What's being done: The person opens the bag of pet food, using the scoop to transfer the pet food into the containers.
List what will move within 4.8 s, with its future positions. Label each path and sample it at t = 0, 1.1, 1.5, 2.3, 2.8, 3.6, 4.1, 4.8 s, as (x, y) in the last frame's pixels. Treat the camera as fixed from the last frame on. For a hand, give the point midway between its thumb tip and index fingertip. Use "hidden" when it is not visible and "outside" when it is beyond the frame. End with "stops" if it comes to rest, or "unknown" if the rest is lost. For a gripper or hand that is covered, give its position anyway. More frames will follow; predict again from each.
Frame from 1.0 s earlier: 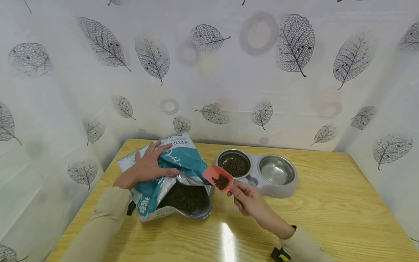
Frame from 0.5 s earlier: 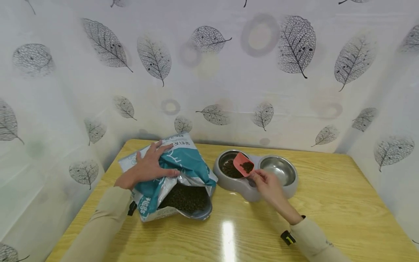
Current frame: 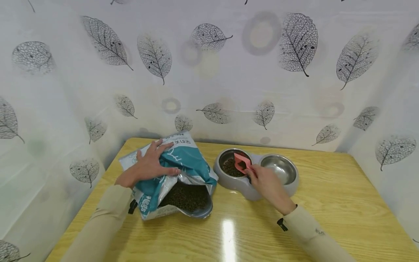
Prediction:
pink plastic scoop: (243, 163) (219, 187) (205, 203) (198, 206) (196, 204) (203, 196) (209, 186) (247, 164)
right hand: (249, 175) (234, 197) (218, 212) (205, 213) (201, 212) (215, 208) (222, 201) (252, 173)

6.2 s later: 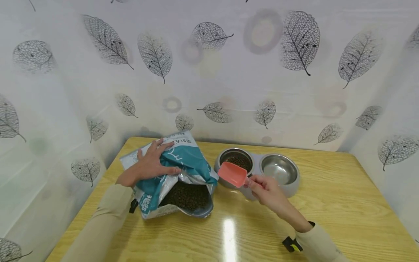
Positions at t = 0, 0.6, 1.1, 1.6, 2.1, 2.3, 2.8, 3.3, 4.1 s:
pink plastic scoop: (234, 175) (210, 204) (203, 204) (200, 202) (200, 198) (199, 199) (203, 192) (224, 178) (278, 166)
right hand: (246, 186) (222, 213) (212, 211) (207, 210) (212, 207) (212, 209) (218, 205) (238, 191) (286, 176)

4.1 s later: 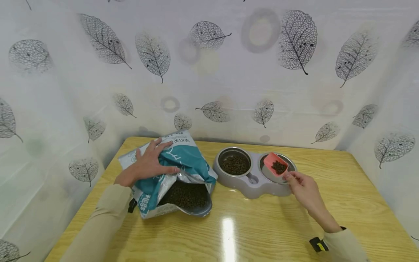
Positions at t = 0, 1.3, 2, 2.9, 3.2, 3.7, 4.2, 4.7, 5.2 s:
pink plastic scoop: (276, 164) (270, 171) (233, 190) (199, 204) (195, 202) (197, 197) (206, 185) (245, 166) (284, 167)
right hand: (284, 175) (277, 183) (249, 203) (209, 210) (204, 210) (213, 207) (222, 198) (258, 181) (291, 181)

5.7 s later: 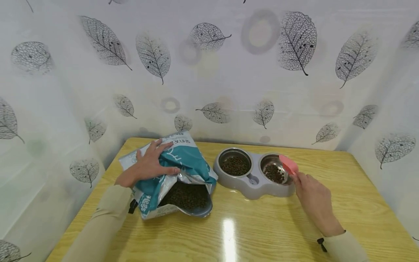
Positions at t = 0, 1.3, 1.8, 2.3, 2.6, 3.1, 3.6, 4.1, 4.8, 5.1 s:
pink plastic scoop: (289, 166) (203, 205) (197, 203) (195, 204) (198, 197) (203, 194) (223, 180) (269, 166) (288, 168) (289, 167)
right hand: (295, 179) (210, 214) (204, 211) (202, 211) (210, 207) (216, 204) (235, 193) (278, 178) (294, 181) (295, 183)

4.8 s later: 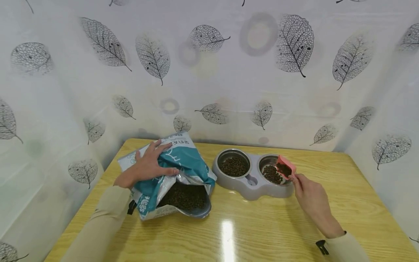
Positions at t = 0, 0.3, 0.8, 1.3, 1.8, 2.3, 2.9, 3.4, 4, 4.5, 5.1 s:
pink plastic scoop: (286, 168) (287, 168) (287, 167) (252, 177) (216, 199) (203, 206) (196, 205) (192, 203) (194, 200) (195, 195) (205, 185)
right hand: (293, 181) (293, 183) (294, 178) (264, 190) (231, 210) (213, 214) (204, 212) (197, 211) (202, 211) (208, 208) (220, 200)

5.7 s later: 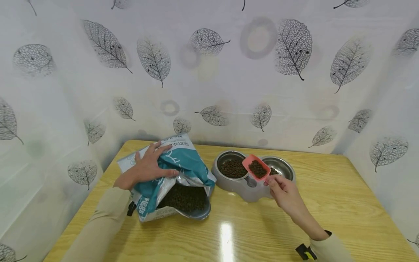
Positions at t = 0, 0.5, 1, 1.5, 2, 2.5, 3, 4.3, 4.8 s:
pink plastic scoop: (257, 168) (282, 169) (289, 168) (258, 176) (211, 203) (200, 207) (195, 205) (197, 194) (223, 179)
right hand: (266, 182) (289, 182) (295, 182) (269, 187) (225, 212) (209, 215) (200, 212) (212, 207) (235, 192)

